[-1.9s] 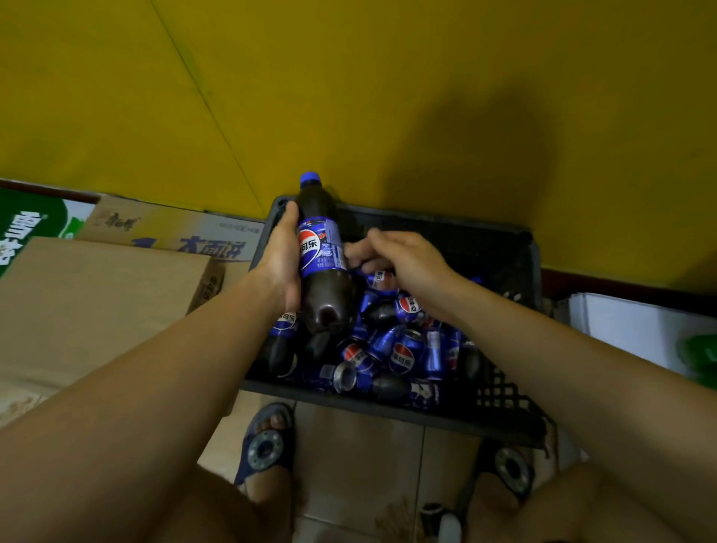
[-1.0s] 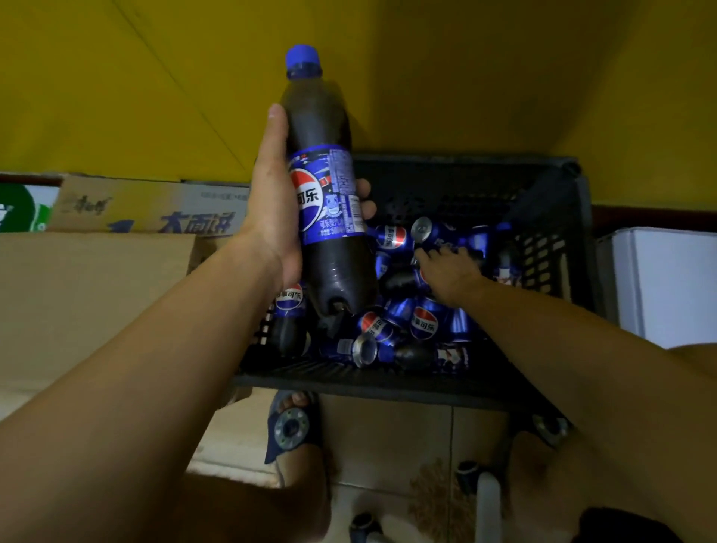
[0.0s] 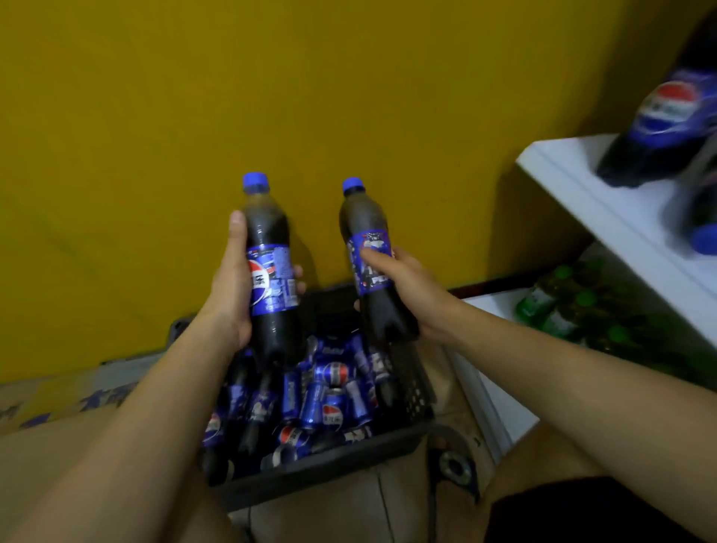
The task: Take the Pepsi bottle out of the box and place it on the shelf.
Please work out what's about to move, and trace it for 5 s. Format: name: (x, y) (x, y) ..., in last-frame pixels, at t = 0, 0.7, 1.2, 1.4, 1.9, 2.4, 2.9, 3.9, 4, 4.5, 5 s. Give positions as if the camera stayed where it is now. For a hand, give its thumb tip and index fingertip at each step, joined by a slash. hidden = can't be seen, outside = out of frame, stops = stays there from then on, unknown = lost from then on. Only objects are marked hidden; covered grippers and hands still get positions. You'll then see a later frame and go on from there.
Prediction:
Pepsi bottle with round logo: (271, 278) hidden hidden hidden outside outside hidden hidden hidden hidden hidden
Pepsi bottle with cartoon label: (374, 263) hidden hidden hidden outside outside hidden hidden outside stops

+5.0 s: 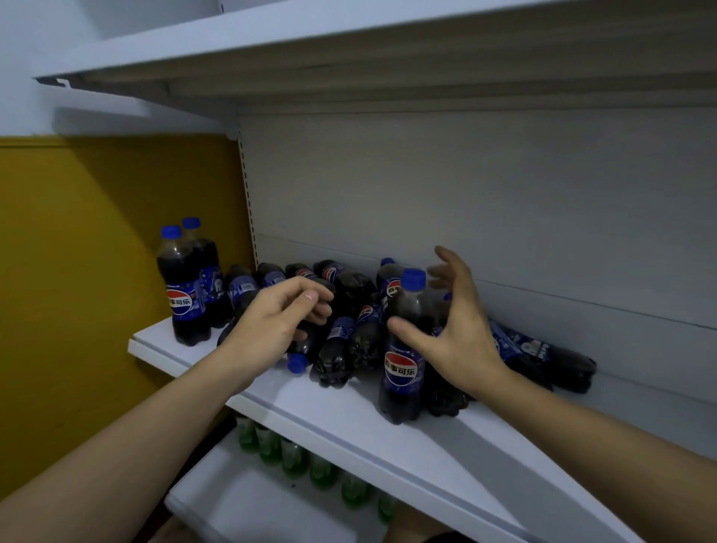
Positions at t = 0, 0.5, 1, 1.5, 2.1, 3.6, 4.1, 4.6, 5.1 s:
Pepsi bottle with round logo: hidden hidden outside outside outside hidden outside (89, 332) (221, 273)
Pepsi bottle with cartoon label: hidden hidden outside outside outside outside outside (224, 305) (306, 235)
left hand: (310, 293)/(330, 299) (85, 284)/(105, 255) outside outside unknown
right hand: (390, 325)/(433, 251) (174, 304)/(174, 237) outside outside outside outside outside (199, 345)/(211, 313) (283, 251)/(312, 238)

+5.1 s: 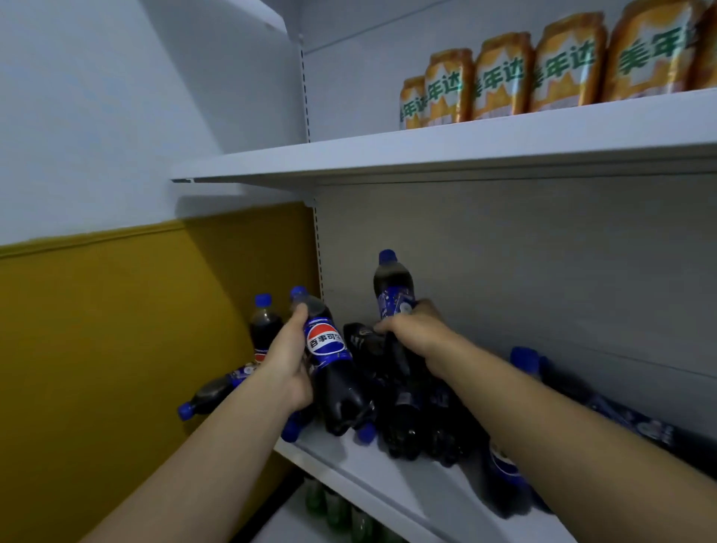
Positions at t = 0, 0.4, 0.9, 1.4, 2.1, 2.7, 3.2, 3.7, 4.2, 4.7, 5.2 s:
Pepsi bottle with round logo: (328, 353) (330, 308) (362, 314) (352, 313) hidden hidden hidden hidden hidden hidden hidden
left hand: (316, 304)/(335, 333) (343, 298)/(320, 306) (359, 311)/(358, 309) (328, 266)/(330, 263) outside outside outside outside outside outside outside
right hand: (377, 324)/(398, 308) (387, 322)/(401, 293) (392, 299)/(398, 296) (357, 266)/(361, 266) (66, 422)/(66, 404) outside outside outside outside outside outside

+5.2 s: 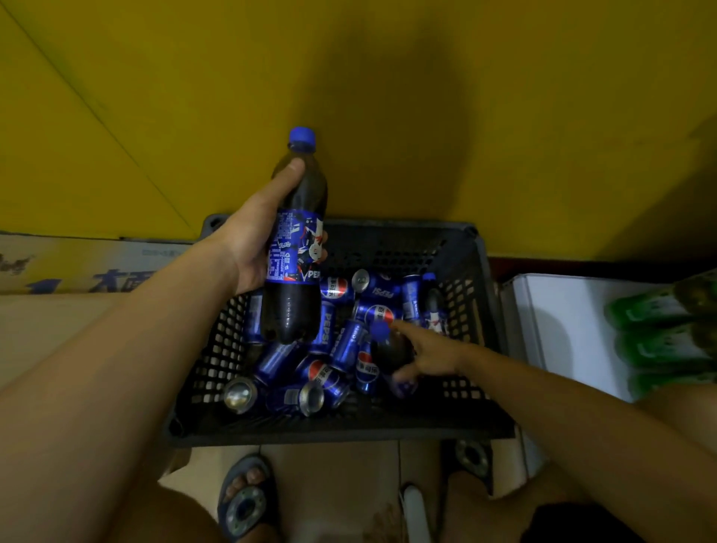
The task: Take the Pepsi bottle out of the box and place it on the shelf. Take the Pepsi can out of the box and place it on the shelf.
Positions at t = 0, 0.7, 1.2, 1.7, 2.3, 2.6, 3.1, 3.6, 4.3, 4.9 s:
Pepsi bottle with cartoon label: (296, 243) (471, 285) hidden hidden hidden hidden hidden hidden hidden hidden
Pepsi bottle with cartoon label: (394, 358) (609, 352) hidden hidden hidden hidden hidden hidden hidden hidden
Pepsi bottle with cartoon label: (434, 313) (434, 313) (434, 313) (434, 313) (434, 313) (434, 313) (434, 313) (434, 313) (435, 319) (371, 291)
left hand: (311, 168)/(328, 209) (485, 151)/(515, 247) unknown
right hand: (395, 373)/(384, 327) (651, 269)/(573, 289) unknown

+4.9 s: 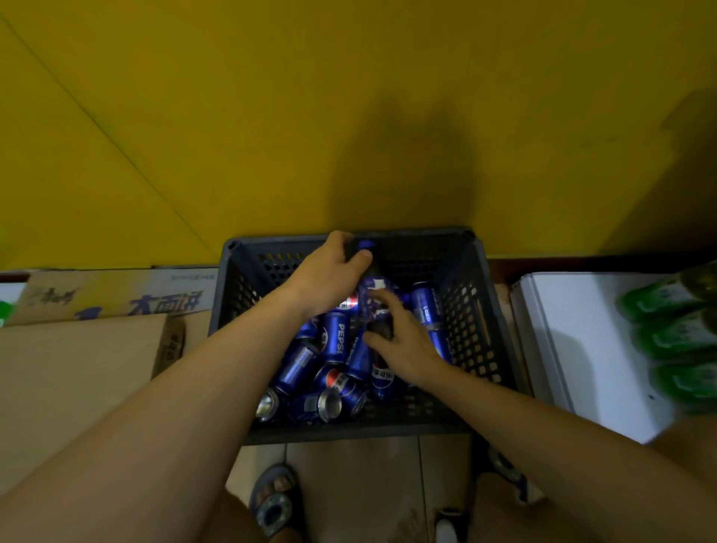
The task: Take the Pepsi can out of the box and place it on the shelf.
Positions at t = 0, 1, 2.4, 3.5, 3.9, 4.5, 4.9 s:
Pepsi bottle with cartoon label: (376, 297) (241, 261) hidden hidden hidden hidden hidden
left hand: (370, 247)/(355, 235) (220, 190)/(273, 231) unknown
right hand: (362, 333)/(369, 291) (375, 315)/(381, 291) unknown

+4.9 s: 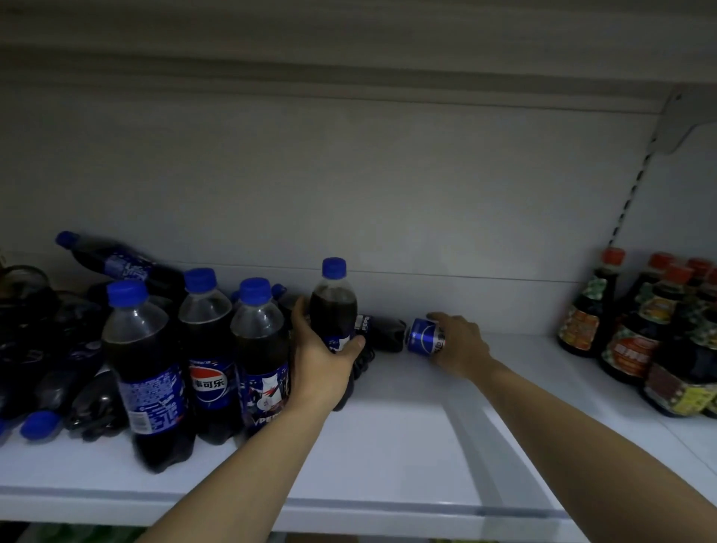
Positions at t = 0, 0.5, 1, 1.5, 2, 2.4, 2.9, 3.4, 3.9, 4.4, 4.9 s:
Pepsi bottle with cartoon label: (334, 327) (334, 319) (310, 351) hidden hidden hidden hidden hidden hidden hidden hidden
blue Pepsi can: (428, 337) (452, 359) (452, 359) hidden hidden hidden hidden hidden hidden hidden hidden
left hand: (361, 339)/(308, 295) (364, 321)/(318, 280) (200, 349)/(238, 303) unknown
right hand: (428, 358)/(428, 313) (386, 330)/(391, 294) (279, 358)/(288, 316) outside unknown

